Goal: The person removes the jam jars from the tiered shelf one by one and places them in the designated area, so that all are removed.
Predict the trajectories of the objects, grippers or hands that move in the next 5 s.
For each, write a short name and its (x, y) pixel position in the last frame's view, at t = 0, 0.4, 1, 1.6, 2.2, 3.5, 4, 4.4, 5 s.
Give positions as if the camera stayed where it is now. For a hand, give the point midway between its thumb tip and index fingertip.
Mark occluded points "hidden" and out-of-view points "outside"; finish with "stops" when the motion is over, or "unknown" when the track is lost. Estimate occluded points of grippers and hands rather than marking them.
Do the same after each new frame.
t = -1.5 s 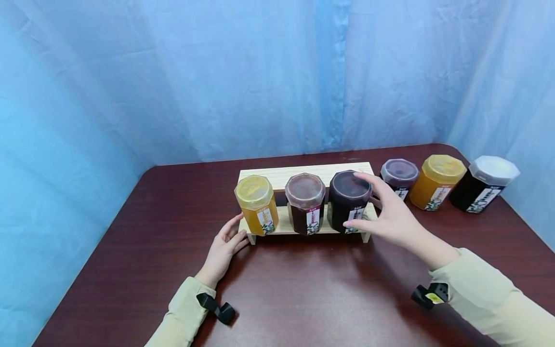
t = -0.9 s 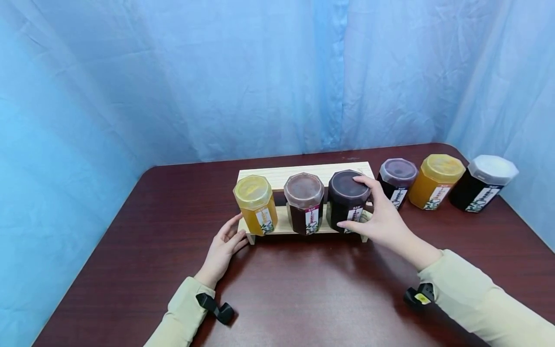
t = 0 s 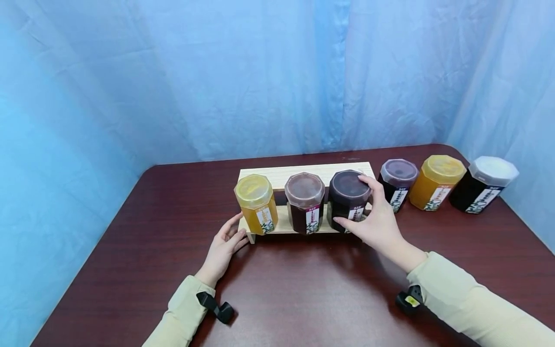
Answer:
dark purple jam jar: (349, 201) (351, 201) (379, 203) (456, 214) (497, 218) (505, 209) (507, 210) stops
right hand: (352, 198) (355, 199) (384, 203) (461, 217) (501, 213) (511, 204) (516, 203) unknown

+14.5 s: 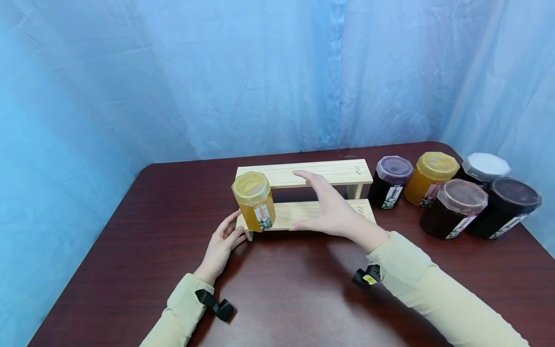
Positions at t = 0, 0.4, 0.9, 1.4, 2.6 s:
right hand: (297, 198) (270, 203) (260, 203) (258, 202) unknown

